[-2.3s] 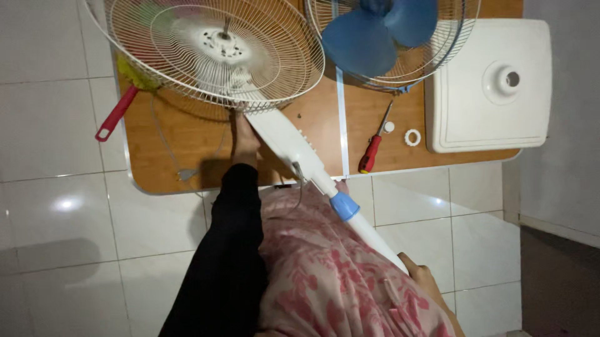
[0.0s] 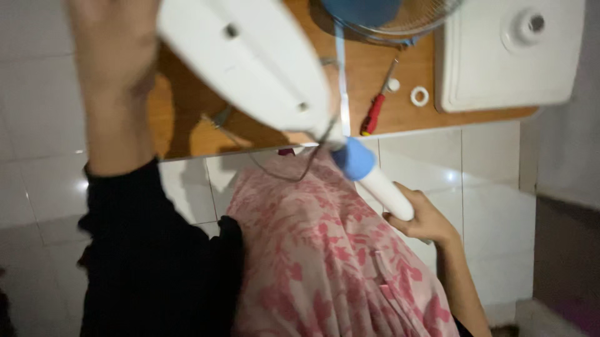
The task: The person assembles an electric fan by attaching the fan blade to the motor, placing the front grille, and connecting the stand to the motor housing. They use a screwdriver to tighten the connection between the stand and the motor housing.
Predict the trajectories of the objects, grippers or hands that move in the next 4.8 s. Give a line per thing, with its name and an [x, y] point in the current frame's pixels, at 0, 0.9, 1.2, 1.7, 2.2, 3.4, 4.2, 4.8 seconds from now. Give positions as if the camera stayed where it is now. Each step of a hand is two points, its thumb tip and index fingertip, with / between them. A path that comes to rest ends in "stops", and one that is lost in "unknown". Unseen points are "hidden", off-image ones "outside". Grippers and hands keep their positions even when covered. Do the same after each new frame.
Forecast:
white fan motor housing with rear grille: [225, 42] [237, 52] [242, 51] [233, 49] [251, 54] stops
white stand pole with blue collar: [380, 187] [344, 193] [343, 189] [339, 182] [342, 179] [337, 178] stops
left hand: outside/[164, 11] [234, 35]/[221, 24] [237, 32]/[221, 25] [224, 29]/[211, 16] [255, 48]/[247, 50] [251, 62]/[250, 63] [248, 57]/[256, 57] [245, 58]/[258, 56]
right hand: [388, 218]/[384, 196] [353, 231]/[346, 207] [352, 226]/[346, 204] [353, 216]/[344, 201] [348, 205]/[348, 190] [338, 196]/[346, 187] [330, 189]/[341, 179] [335, 200]/[334, 196]

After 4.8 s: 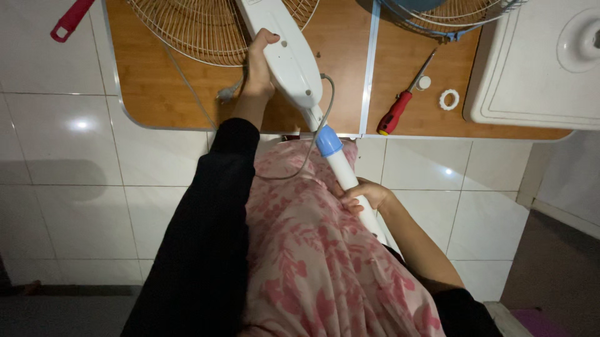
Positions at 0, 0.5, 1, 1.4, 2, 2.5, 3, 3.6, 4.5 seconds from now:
white fan motor housing with rear grille: [277, 34] [274, 31] [280, 33] [272, 39] [278, 44] [276, 46] stops
white stand pole with blue collar: [347, 178] [347, 170] [348, 168] [347, 179] [340, 174] [342, 178] [337, 173] [340, 174] [335, 172]
left hand: [274, 34]/[285, 33] [272, 31]/[279, 27] [278, 35]/[281, 36] [268, 38]/[281, 35] [271, 44]/[280, 41] [270, 43]/[280, 38] [308, 104]/[311, 109] [327, 145]/[334, 132] [314, 137]/[305, 140]
right hand: [344, 199]/[343, 194] [338, 188]/[341, 183] [339, 172]/[353, 165] [340, 191]/[338, 183] [327, 172]/[328, 160] [341, 187]/[336, 180] [321, 172]/[341, 143] [330, 176]/[332, 157] [327, 173]/[336, 153]

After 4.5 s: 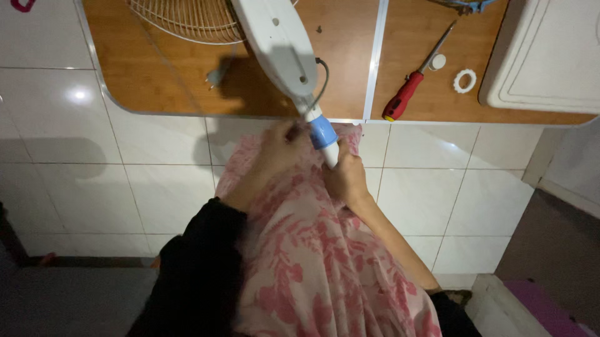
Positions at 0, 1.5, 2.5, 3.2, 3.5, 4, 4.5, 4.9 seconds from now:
white fan motor housing with rear grille: [272, 26] [274, 19] [269, 28] [267, 26] [270, 24] [272, 21] [275, 16] [277, 13]
left hand: [312, 126]/[303, 128] [306, 80]/[294, 63] [295, 91]/[298, 84] [295, 86]/[302, 83] [297, 84]/[299, 81] [296, 79]/[300, 77] [302, 73]/[303, 74] [306, 62]/[312, 63]
right hand: [326, 164]/[336, 142] [333, 153]/[339, 128] [319, 158]/[337, 153] [334, 168]/[329, 162] [320, 157]/[329, 145] [324, 149]/[333, 138] [342, 131]/[323, 151] [324, 152]/[328, 140]

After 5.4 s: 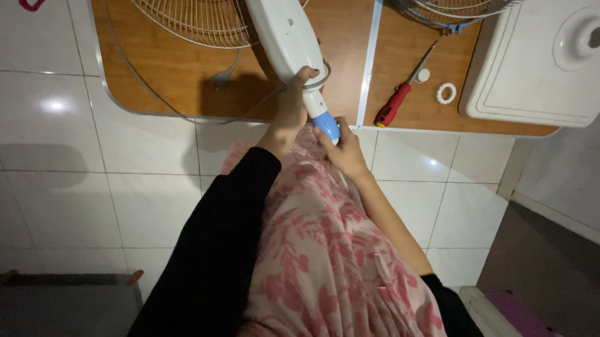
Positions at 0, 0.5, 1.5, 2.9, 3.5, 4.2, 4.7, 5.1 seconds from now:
white fan motor housing with rear grille: [283, 26] [281, 30] [278, 52] [293, 75] [292, 72] [290, 68] stops
white stand pole with blue collar: [337, 145] [332, 155] [331, 171] [334, 172] [340, 170] [335, 161] [340, 164] [335, 164]
left hand: [311, 74]/[317, 80] [330, 128]/[330, 126] [290, 89]/[292, 84] [300, 106]/[299, 109] [296, 96]/[303, 89] [295, 87]/[306, 82] [295, 81]/[307, 75] [289, 83]/[302, 78]
right hand: [318, 134]/[326, 130] [317, 157]/[334, 131] [323, 169]/[326, 155] [320, 174]/[321, 162] [330, 182]/[328, 169] [319, 159]/[334, 151] [331, 175]/[330, 173] [337, 174]/[328, 173]

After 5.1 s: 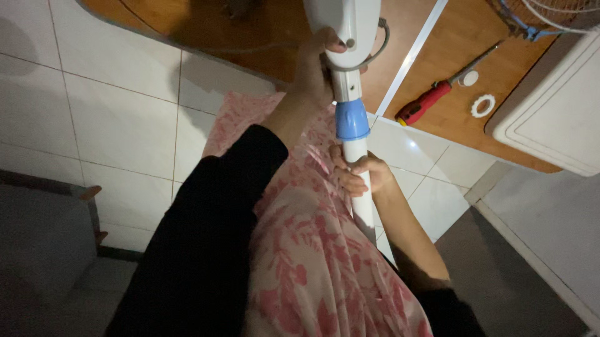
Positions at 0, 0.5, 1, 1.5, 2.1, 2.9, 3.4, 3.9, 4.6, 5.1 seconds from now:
white fan motor housing with rear grille: [343, 19] [343, 19] [343, 15] [347, 17] [345, 19] outside outside outside outside outside
white stand pole with blue collar: [357, 158] [357, 145] [362, 165] [360, 165] [360, 164] [356, 151] [362, 149] stops
left hand: [337, 44]/[353, 40] [343, 39]/[349, 38] [338, 42]/[352, 34] [341, 43]/[360, 34] [340, 49]/[357, 38] [341, 46]/[342, 27] [359, 43]/[347, 24] [353, 48]/[354, 39] [361, 48]/[369, 52] [366, 48]/[373, 49]
right hand: [358, 171]/[346, 165] [340, 127]/[362, 113] [350, 128]/[354, 114] [380, 123]/[341, 138] [379, 123]/[347, 132] [464, 81]/[471, 77] [438, 85]/[450, 71] [373, 89]/[373, 75] [364, 87]/[370, 80] [366, 86]/[373, 79]

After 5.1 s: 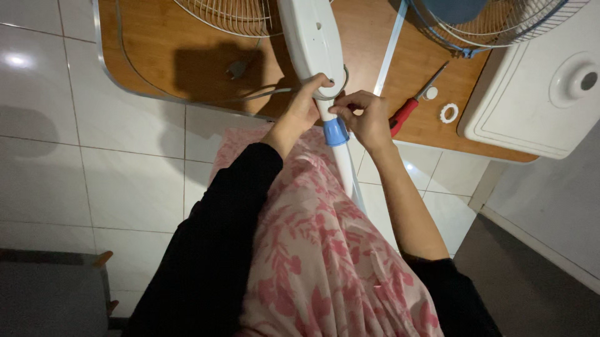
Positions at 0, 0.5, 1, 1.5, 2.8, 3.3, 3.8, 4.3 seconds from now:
left hand: [328, 83]/[335, 83] [329, 79]/[333, 78] [328, 75]/[332, 74] [328, 75]/[331, 75] [327, 72]/[332, 70] stops

